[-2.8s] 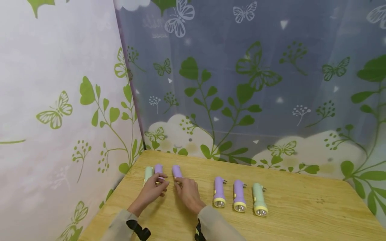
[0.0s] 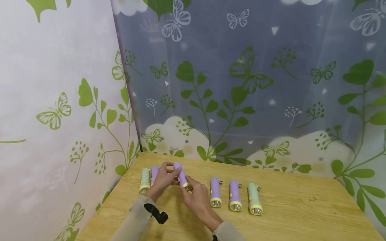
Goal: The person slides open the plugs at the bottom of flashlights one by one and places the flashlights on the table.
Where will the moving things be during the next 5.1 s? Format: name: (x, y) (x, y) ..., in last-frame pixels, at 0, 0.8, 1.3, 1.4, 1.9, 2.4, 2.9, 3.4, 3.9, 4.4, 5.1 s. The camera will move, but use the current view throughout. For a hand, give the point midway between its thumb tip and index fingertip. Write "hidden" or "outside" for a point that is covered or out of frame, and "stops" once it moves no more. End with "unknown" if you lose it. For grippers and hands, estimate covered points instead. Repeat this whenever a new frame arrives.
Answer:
purple flashlight: (181, 175) (184, 177) (186, 177) stops
left hand: (179, 164) (182, 165) (184, 165) stops
right hand: (184, 178) (187, 181) (189, 181) stops

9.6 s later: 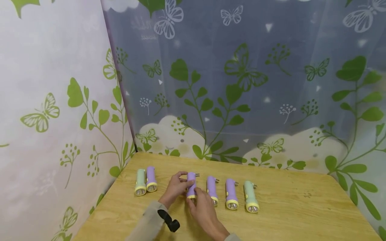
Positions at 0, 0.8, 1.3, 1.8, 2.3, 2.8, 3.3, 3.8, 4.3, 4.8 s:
left hand: (191, 174) (192, 176) (193, 176) (193, 176) (193, 176) (192, 176) (186, 169) (174, 166) (164, 165) (158, 169)
right hand: (191, 190) (190, 192) (191, 192) (191, 192) (192, 194) (196, 189) (199, 184) (201, 186) (207, 190) (216, 193)

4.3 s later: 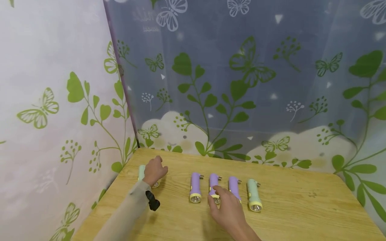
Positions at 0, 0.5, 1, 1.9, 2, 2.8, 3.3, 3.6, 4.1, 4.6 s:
purple flashlight: (154, 180) (155, 178) (155, 178) (161, 175) (161, 176) (164, 178) (169, 174) (169, 173) (173, 173) (179, 174)
left hand: (166, 162) (160, 166) (160, 170) (163, 168) (163, 168) (167, 169) (170, 165) (172, 164) (176, 164) (181, 165)
right hand: (209, 189) (219, 192) (223, 192) (228, 190) (229, 190) (231, 184) (230, 176) (228, 171) (224, 167) (214, 165)

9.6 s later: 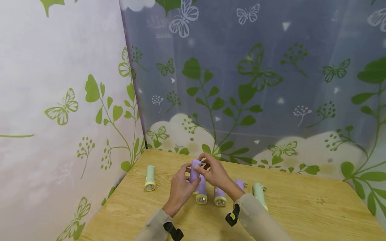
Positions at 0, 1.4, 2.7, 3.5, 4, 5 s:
purple flashlight: (195, 173) (190, 176) (185, 182) (185, 184) stops
left hand: (197, 168) (191, 169) (184, 175) (185, 177) stops
right hand: (197, 162) (192, 166) (187, 173) (186, 176) (186, 178) (188, 180)

